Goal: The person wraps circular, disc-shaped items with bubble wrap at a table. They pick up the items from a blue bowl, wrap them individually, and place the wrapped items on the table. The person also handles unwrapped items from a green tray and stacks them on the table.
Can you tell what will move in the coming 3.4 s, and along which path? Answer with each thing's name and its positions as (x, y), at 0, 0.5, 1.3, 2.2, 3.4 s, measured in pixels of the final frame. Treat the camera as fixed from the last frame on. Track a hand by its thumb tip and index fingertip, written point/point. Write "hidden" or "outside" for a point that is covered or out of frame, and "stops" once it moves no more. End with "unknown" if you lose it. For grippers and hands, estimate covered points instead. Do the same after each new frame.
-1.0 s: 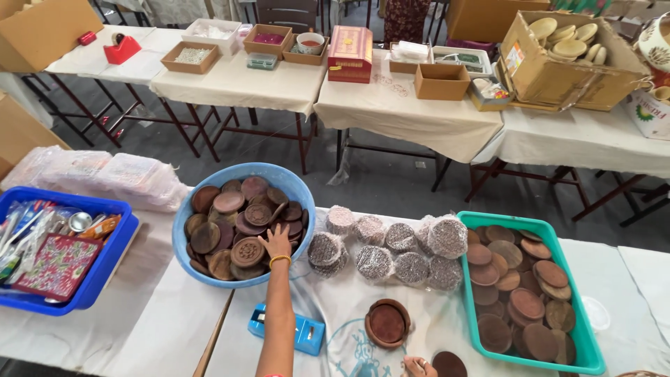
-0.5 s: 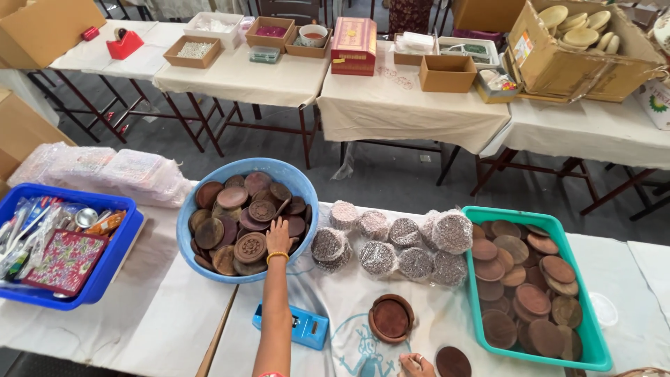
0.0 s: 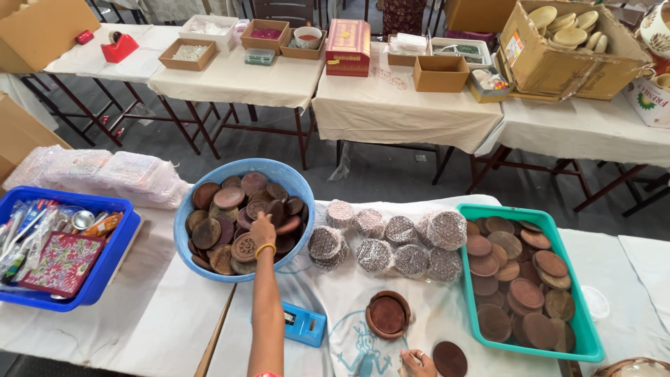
dark brown wooden disc: hidden (361, 284) (388, 316) (391, 317) (393, 333)
round wooden coaster holder: (387, 314) (387, 314) (387, 314) (387, 314) (389, 332)
left hand: (271, 212)/(264, 215) (342, 277)/(343, 285) (390, 335)/(389, 311) (393, 337)/(392, 314) (368, 313)/(405, 309)
right hand: (402, 349)/(403, 352) (407, 322)/(402, 329) (400, 323)/(411, 332) (401, 325)/(408, 331) outside

